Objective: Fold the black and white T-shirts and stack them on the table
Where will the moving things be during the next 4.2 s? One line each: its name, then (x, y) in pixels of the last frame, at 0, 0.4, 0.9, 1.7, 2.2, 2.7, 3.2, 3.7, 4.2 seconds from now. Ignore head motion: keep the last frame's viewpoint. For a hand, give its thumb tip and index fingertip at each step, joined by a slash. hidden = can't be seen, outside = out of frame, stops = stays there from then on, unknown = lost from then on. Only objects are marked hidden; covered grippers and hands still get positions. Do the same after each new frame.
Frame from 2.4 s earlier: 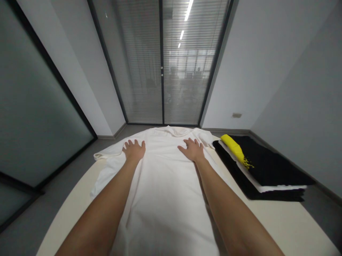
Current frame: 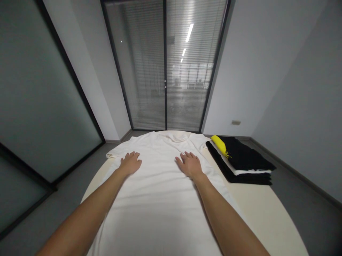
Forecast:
left hand: (140, 160)/(140, 155) (148, 155)/(145, 150) (150, 156)/(147, 150) (147, 165)/(142, 159) (148, 158)/(145, 151) (148, 163)/(144, 154) (147, 167)/(143, 159) (152, 156)/(144, 153) (149, 154)/(147, 152)
right hand: (177, 158)/(181, 156) (177, 159)/(183, 152) (179, 160)/(183, 156) (176, 174)/(181, 163) (181, 163)/(183, 155) (180, 169)/(183, 159) (179, 177)/(182, 164) (176, 169)/(180, 158) (177, 167)/(182, 157)

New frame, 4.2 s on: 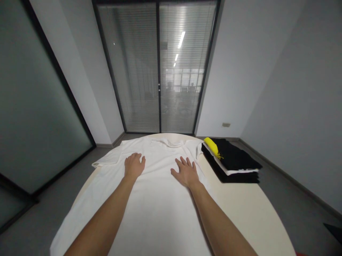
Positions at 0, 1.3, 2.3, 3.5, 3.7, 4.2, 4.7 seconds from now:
white T-shirt: (154, 192) (151, 190) (151, 181) (150, 183) (149, 184) (150, 185) hidden
left hand: (143, 157)/(141, 155) (148, 163)/(143, 156) (147, 161)/(143, 154) (143, 161)/(138, 154) (143, 161)/(139, 154) (142, 161)/(139, 154) (169, 183)/(174, 171)
right hand: (172, 170)/(176, 159) (174, 166)/(179, 164) (177, 146)/(178, 142) (180, 151)/(179, 147) (181, 150)/(183, 147) (195, 150)/(199, 151) unknown

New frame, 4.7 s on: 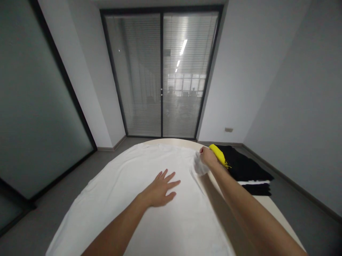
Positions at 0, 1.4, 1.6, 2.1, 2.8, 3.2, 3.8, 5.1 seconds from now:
left hand: (173, 194)/(179, 181) (170, 170)/(169, 160) (171, 165)/(170, 159) (172, 168)/(172, 163) (165, 165)/(166, 160) (165, 165)/(163, 160) (163, 163)/(162, 160) (172, 172)/(170, 163)

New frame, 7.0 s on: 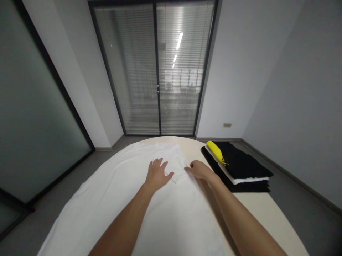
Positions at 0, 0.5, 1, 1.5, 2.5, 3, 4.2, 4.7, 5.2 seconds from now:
left hand: (172, 173)/(168, 163) (173, 177)/(169, 165) (162, 162)/(164, 163) (162, 164)/(166, 167) (159, 168)/(164, 166) (158, 164)/(161, 164) (157, 164)/(156, 159) (167, 171)/(163, 162) (175, 181)/(169, 164)
right hand: (186, 169)/(190, 171) (179, 170)/(180, 163) (170, 176)/(168, 165) (170, 179)/(169, 173) (191, 175)/(187, 174) (189, 175)/(185, 172) (176, 181)/(173, 181) (178, 172)/(179, 164) (187, 168)/(192, 175)

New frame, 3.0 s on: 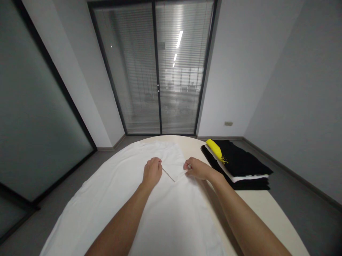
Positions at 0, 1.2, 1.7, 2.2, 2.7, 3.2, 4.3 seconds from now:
left hand: (158, 163)/(161, 162) (157, 162)/(156, 157) (167, 169)/(163, 160) (174, 179)/(169, 163) (175, 180)/(168, 162) (155, 158)/(156, 157) (179, 160)/(178, 159)
right hand: (189, 174)/(185, 170) (176, 179)/(173, 179) (177, 170)/(179, 162) (187, 166)/(191, 173) (185, 168)/(188, 169) (168, 174)/(166, 166) (186, 176)/(182, 169)

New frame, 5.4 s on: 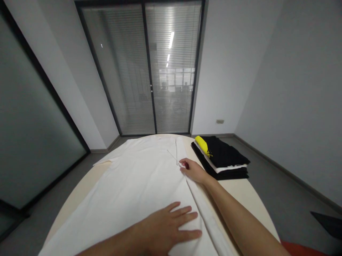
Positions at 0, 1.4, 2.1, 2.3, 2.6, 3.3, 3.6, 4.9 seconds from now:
left hand: outside/(202, 235) (194, 240)/(196, 239) outside outside unknown
right hand: (182, 169)/(179, 163) (178, 181)/(176, 177) (180, 178)/(176, 179) (178, 173)/(176, 174) (173, 174)/(169, 172) (175, 163)/(171, 163) (174, 157)/(172, 157) (167, 159)/(166, 156)

